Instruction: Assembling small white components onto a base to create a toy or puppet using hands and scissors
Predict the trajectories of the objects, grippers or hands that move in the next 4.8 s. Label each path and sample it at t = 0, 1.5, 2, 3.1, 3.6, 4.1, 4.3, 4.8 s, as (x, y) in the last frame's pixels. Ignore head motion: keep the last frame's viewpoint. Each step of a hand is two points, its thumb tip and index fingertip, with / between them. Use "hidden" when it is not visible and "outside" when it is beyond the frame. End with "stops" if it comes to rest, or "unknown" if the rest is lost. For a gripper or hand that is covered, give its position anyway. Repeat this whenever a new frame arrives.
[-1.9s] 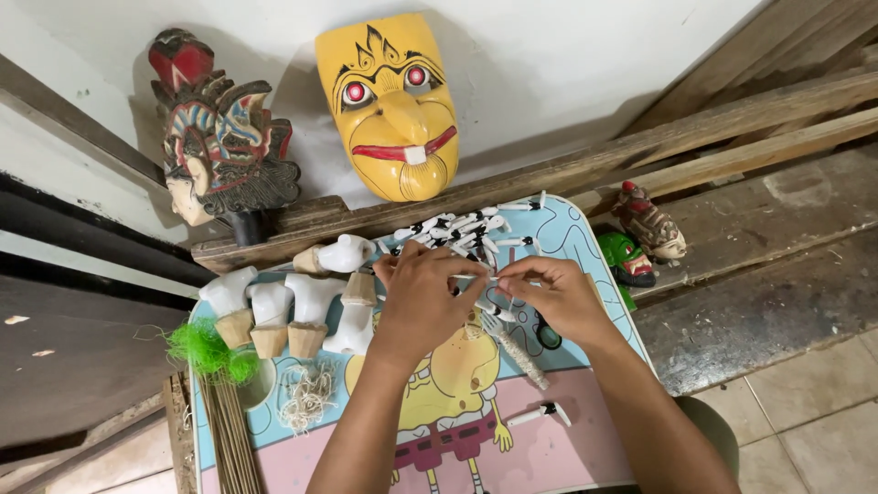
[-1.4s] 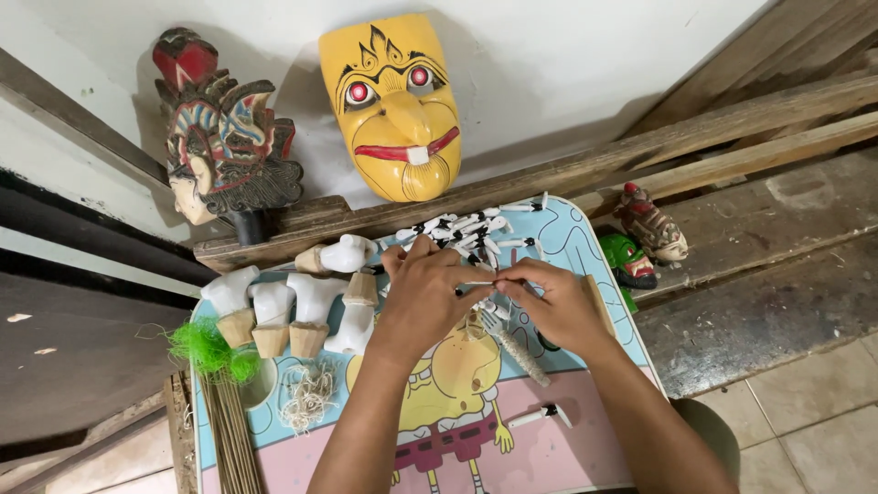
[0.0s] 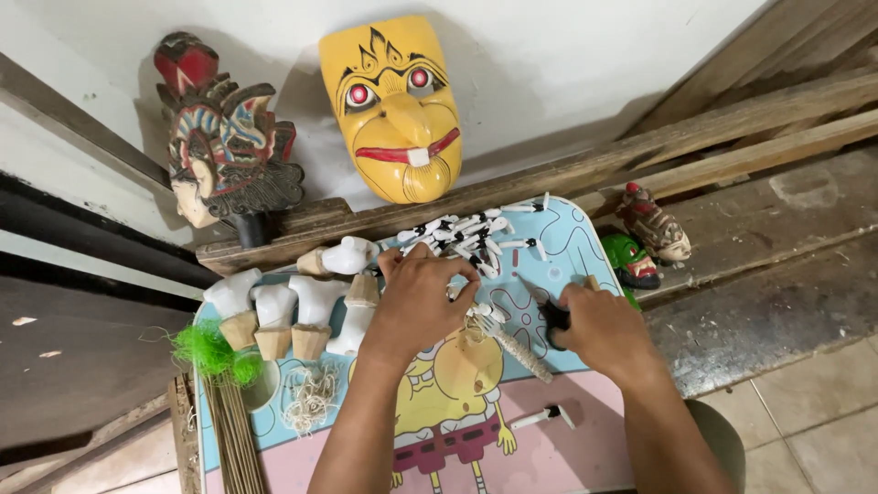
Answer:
black-handled scissors: (550, 313) (510, 315) (509, 304) (534, 295) (539, 303) (537, 304) (536, 306) hidden
white wooden puppet torso: (457, 288) (455, 284) (454, 282) (449, 282) (439, 281) (422, 277) (423, 276) (458, 288)
piece of white string: (479, 310) (475, 309) (475, 310) (468, 277) (468, 273) (465, 269) (464, 267) (494, 275)
white and black jointed puppet arm: (488, 313) hidden hidden (476, 311) (472, 316) (461, 308) (462, 308) (485, 312)
left hand: (473, 286)/(470, 287) (467, 278)/(466, 280) (466, 278)/(466, 278) (465, 277)/(466, 276) (466, 276)/(472, 277) (457, 269)/(462, 262) (458, 268)/(463, 261) (491, 280)/(497, 274)
right hand: (552, 333)/(562, 313) (528, 298)/(498, 333) (519, 284)/(508, 318) (530, 293)/(523, 317) (545, 327)/(544, 304) (541, 324)/(549, 305) (537, 325)/(548, 306) (496, 303)/(485, 268)

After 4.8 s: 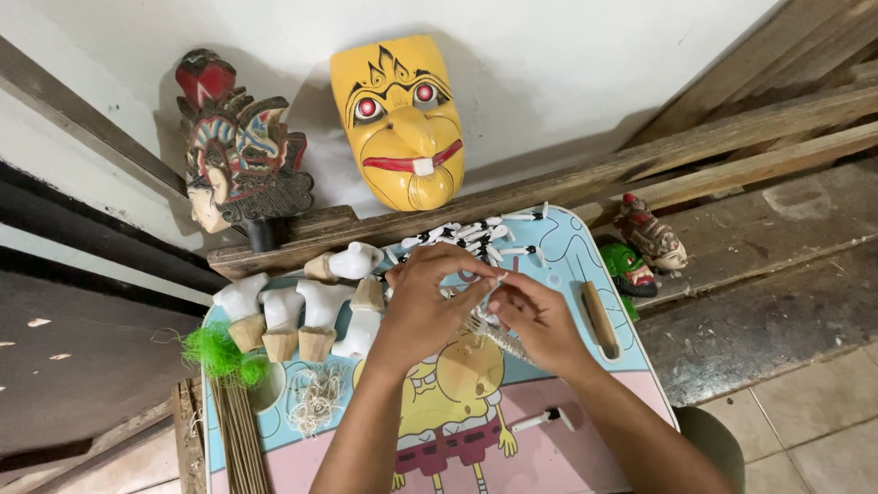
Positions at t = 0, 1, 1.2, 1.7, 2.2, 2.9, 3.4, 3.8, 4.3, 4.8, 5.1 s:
piece of white string: (494, 279) (483, 263) (482, 261) (481, 262) (479, 286) (474, 279) (472, 265) stops
white and black jointed puppet arm: (486, 313) (496, 300) (497, 297) (497, 301) (498, 309) (494, 301) (491, 297) stops
left hand: (491, 282)/(496, 277) (465, 290)/(464, 265) (467, 272)/(465, 262) (463, 277)/(468, 272) (459, 274)/(468, 276) (458, 270)/(459, 268) (458, 270)/(459, 266) (461, 272)/(466, 271) (463, 274)/(466, 270) (468, 261)/(471, 263) (461, 259)/(475, 251)
right hand: (496, 306)/(485, 273) (500, 264)/(490, 262) (503, 258)/(495, 257) (490, 254)/(485, 252) (464, 295)/(461, 290) (486, 278)/(480, 273) (485, 263)/(488, 255) (484, 264)/(489, 242) (477, 262)/(482, 253) (485, 263)/(486, 250) (482, 276)/(486, 263)

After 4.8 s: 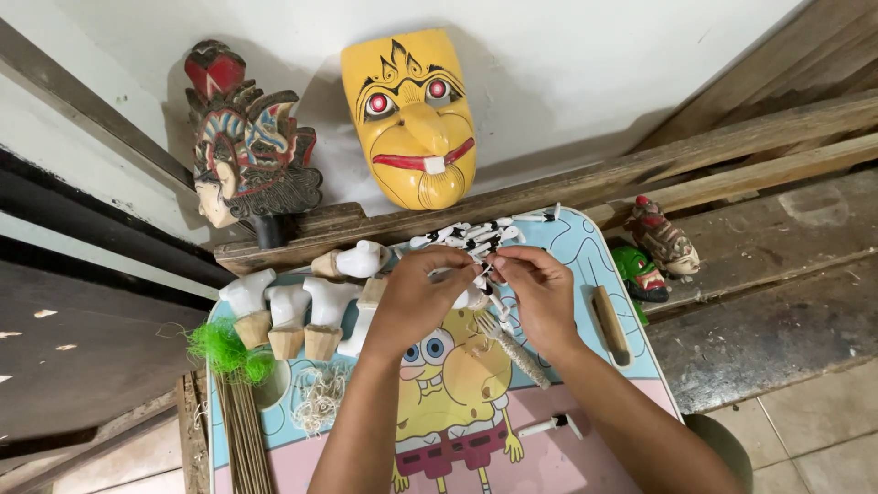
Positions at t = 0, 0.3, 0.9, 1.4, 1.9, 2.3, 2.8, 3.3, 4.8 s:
white and black jointed puppet arm: (497, 302) (496, 299) (495, 301) (493, 302) (491, 301) (495, 299) (497, 299) (506, 302) (511, 288)
right hand: (495, 264)/(496, 252) (491, 278)/(496, 265) (476, 290)/(494, 283) (488, 272)/(503, 263) (478, 281)/(495, 265) (480, 274)/(496, 262) (482, 274)/(495, 261) (519, 262)/(526, 248) (483, 278)/(497, 276)

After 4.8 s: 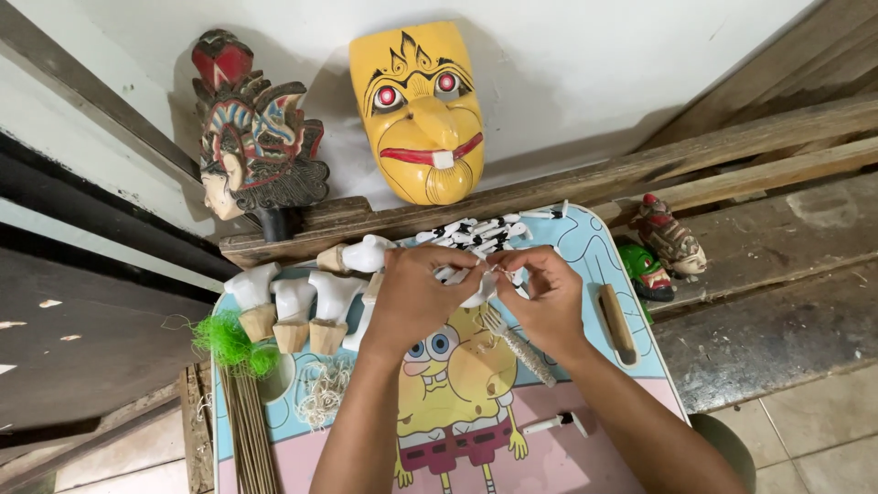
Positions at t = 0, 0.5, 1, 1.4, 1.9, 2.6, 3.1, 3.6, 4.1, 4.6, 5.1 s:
piece of white string: (494, 269) (492, 256) (485, 255) (477, 263) (474, 274) stops
white and black jointed puppet arm: (519, 285) (511, 292) (504, 299) (499, 304) (504, 314) stops
left hand: (482, 270)/(483, 265) (478, 262)/(477, 253) (473, 258)/(477, 253) (463, 265)/(472, 262) (467, 272)/(472, 270) (473, 275)/(473, 273) (480, 277)/(476, 275) (476, 273)/(475, 269) stops
right hand: (490, 276)/(505, 273) (492, 264)/(514, 260) (494, 261)/(514, 256) (485, 266)/(504, 258) (482, 274)/(496, 259) (481, 282)/(478, 274) (490, 276)/(483, 272) stops

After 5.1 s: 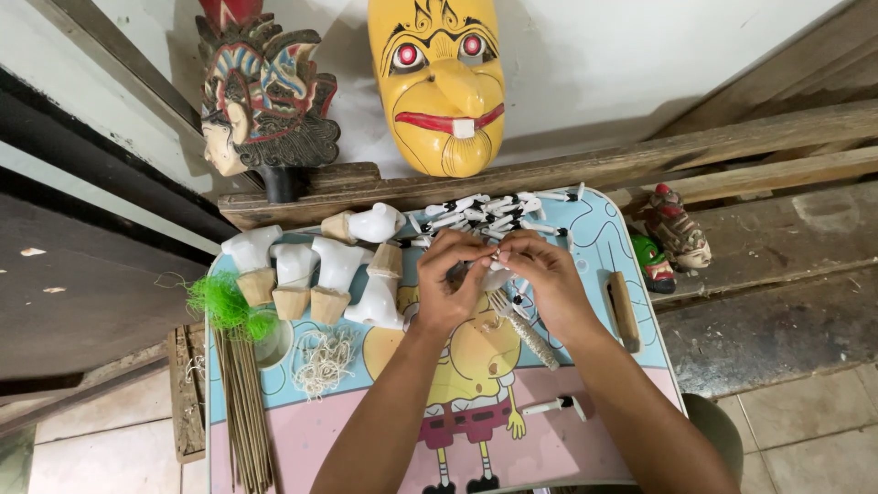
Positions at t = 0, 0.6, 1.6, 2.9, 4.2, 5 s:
white and black jointed puppet arm: (517, 298) (518, 301) (527, 271) (523, 275) (522, 301) (532, 307)
left hand: (489, 254)/(495, 248) (488, 251)/(491, 250) (492, 258)/(491, 249) (496, 260)/(489, 258) (498, 262)/(491, 257) (517, 307)/(502, 261)

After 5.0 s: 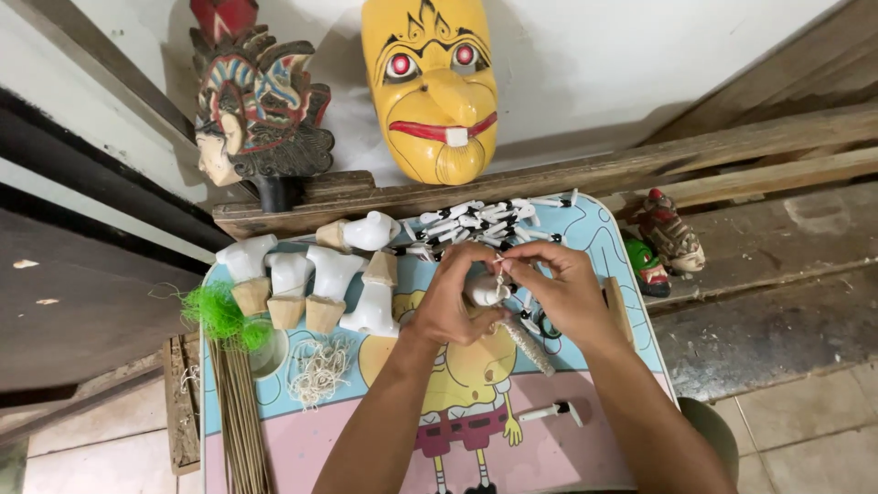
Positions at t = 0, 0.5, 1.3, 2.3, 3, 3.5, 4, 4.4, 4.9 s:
white wooden puppet torso: (486, 288) (487, 270) (486, 267) (492, 271) stops
piece of white string: (499, 269) (506, 256) (507, 255) (514, 256) (506, 261) stops
left hand: (512, 313)/(497, 268) (511, 275)/(497, 244) (509, 269)/(497, 239) (515, 268)/(508, 241) (511, 270)/(503, 245) (510, 268)/(498, 253) (503, 264)/(494, 256) (508, 268)/(502, 255) (502, 262)/(498, 257)
right hand: (505, 270)/(501, 257) (515, 258)/(510, 250) (516, 258)/(511, 251) (524, 260)/(526, 254) (512, 261)/(512, 256) stops

